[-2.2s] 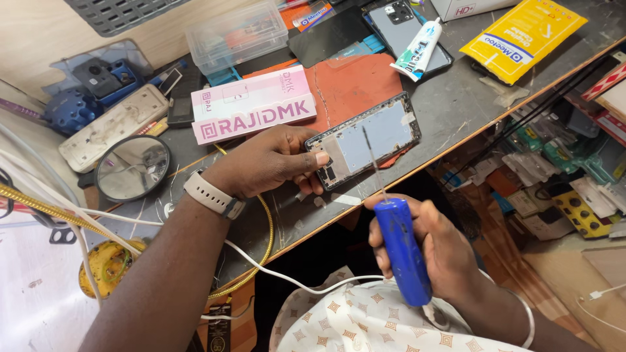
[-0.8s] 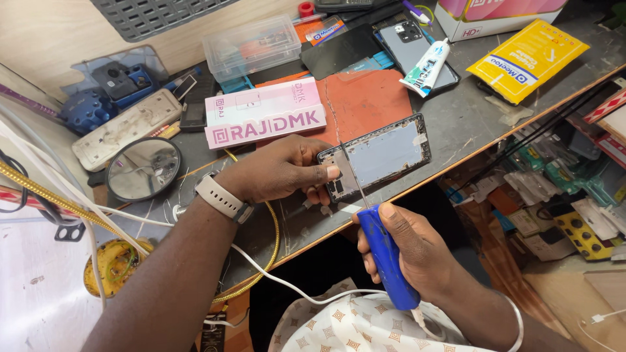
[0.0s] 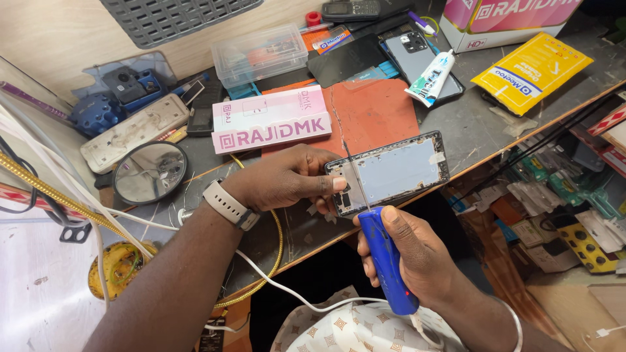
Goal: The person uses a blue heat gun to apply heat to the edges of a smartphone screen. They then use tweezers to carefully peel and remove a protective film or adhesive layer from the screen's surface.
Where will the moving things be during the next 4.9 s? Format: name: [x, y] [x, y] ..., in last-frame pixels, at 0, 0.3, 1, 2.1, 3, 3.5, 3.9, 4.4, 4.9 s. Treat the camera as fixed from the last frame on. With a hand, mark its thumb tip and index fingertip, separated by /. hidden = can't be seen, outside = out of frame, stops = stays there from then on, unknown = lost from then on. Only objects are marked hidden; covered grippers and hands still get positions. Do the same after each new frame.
right hand: [395, 210]/[359, 225] [396, 209]/[359, 225] [394, 212]/[359, 227] [397, 211]/[362, 225] [395, 214]/[362, 224] [399, 211]/[363, 223] [398, 210]/[363, 222] [390, 225]/[362, 221] [399, 210]/[363, 221]

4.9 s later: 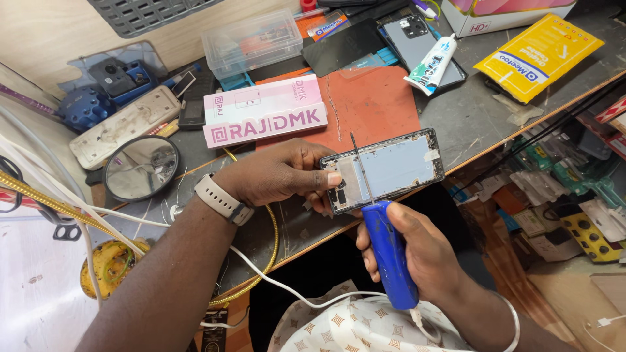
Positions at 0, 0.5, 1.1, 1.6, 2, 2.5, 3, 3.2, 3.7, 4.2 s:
smartphone frame with pale blue panel: [382, 171] [383, 171] [383, 172] [385, 173] [384, 173] [384, 173] [383, 173] [383, 174] [378, 162] [334, 56]
blue corded tool with metal tip: [389, 254] [387, 255] [387, 256] [388, 257] [389, 257] [388, 257] [391, 256] [392, 259] [414, 246] [455, 150]
left hand: [338, 177]/[340, 189] [338, 177]/[340, 190] [338, 176]/[343, 187] [337, 177]/[342, 188] [337, 178]/[341, 187] [337, 178]/[342, 188] [338, 180]/[341, 191] [339, 184]/[343, 193] [335, 173]/[344, 181] [275, 79]/[301, 79]
right hand: [398, 205]/[362, 216] [394, 208]/[361, 218] [396, 208]/[362, 219] [394, 211]/[360, 218] [396, 210]/[361, 219] [399, 210]/[362, 220] [399, 208]/[363, 218] [399, 213]/[362, 218] [434, 192]/[388, 202] [425, 133]/[437, 100]

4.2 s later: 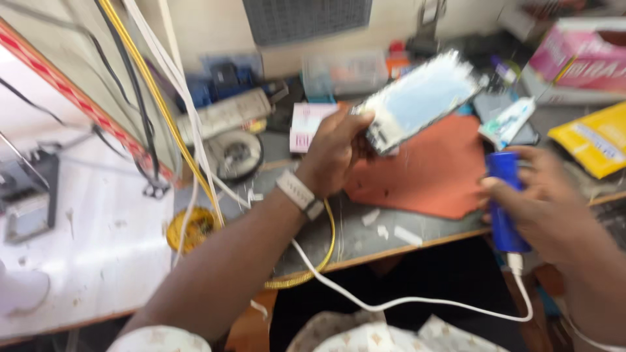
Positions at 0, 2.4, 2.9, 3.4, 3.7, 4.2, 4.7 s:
smartphone frame with pale blue panel: [419, 101] [394, 208] [405, 212] [406, 211] [404, 215] stops
blue corded tool with metal tip: [508, 201] [435, 153] stops
black tweezers: hidden hidden [510, 247] [498, 246] [489, 240] [476, 233] [462, 223]
left hand: [365, 110]/[384, 114] [375, 166]/[372, 183] [388, 170]/[378, 180] [387, 171]/[379, 166] [385, 177]/[375, 166] stops

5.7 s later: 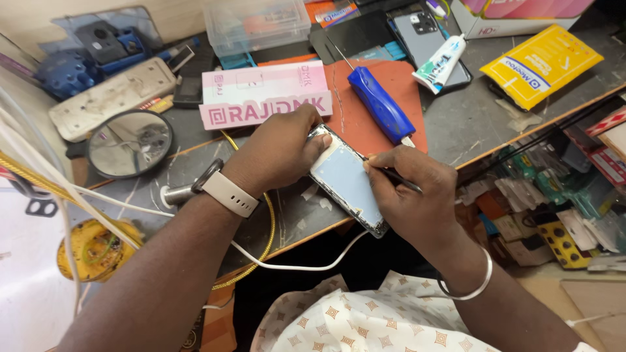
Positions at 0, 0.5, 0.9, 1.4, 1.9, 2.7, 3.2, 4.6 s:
black tweezers: [395, 176] [429, 203] [423, 206] [398, 204] [390, 188] [372, 166] [362, 156] [359, 153]
left hand: [332, 139]/[318, 120] [332, 138]/[319, 125] [332, 138]/[319, 126] [331, 140]/[317, 122] [330, 140]/[318, 121] [330, 151]/[317, 129] [330, 153]/[317, 133] [328, 149]/[315, 139]
right hand: [371, 167]/[376, 164] [401, 186]/[410, 181] [398, 189]/[407, 187] [385, 185]/[388, 183] [374, 174]/[381, 174] [355, 155]/[364, 157] [346, 147]/[353, 149] [346, 150]/[350, 146]

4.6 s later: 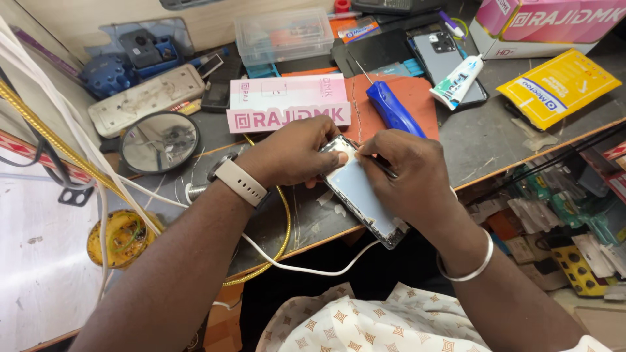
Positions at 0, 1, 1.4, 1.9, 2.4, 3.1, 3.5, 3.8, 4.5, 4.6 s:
smartphone frame with pale blue panel: [360, 192] [363, 190] [363, 187] [365, 189] [368, 181] [342, 191] stops
black tweezers: [377, 163] [410, 196] [412, 190] [407, 179] [425, 174] [428, 215] [424, 220] [422, 224] [411, 236] [401, 229]
left hand: [346, 159]/[334, 148] [347, 157]/[334, 145] [345, 156]/[334, 145] [345, 157]/[334, 145] [349, 142]/[345, 143] [331, 143]/[321, 155] [332, 146]/[323, 154] [333, 145]/[321, 154] stops
right hand: [364, 160]/[368, 156] [391, 184]/[394, 179] [390, 178]/[398, 179] [387, 170]/[394, 172] [398, 170]/[406, 162] [403, 205]/[409, 189] [396, 209]/[401, 192] [397, 214]/[405, 197] [388, 215]/[390, 200] [382, 212]/[384, 199]

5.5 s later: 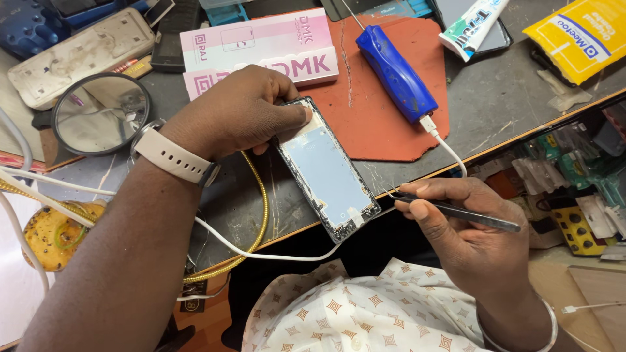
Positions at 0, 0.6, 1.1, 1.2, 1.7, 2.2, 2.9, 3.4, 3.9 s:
black tweezers: [455, 210] [441, 210] [439, 206] [436, 200] [439, 199] [442, 204] [431, 193] [423, 179] [398, 148]
right hand: [418, 206]/[419, 190] [411, 217]/[415, 201] [404, 210]/[410, 198] [400, 206]/[408, 196] [395, 203]/[406, 195] [395, 203]/[405, 195] [385, 197]/[393, 188] [376, 186]/[386, 181] [350, 158]/[363, 151]

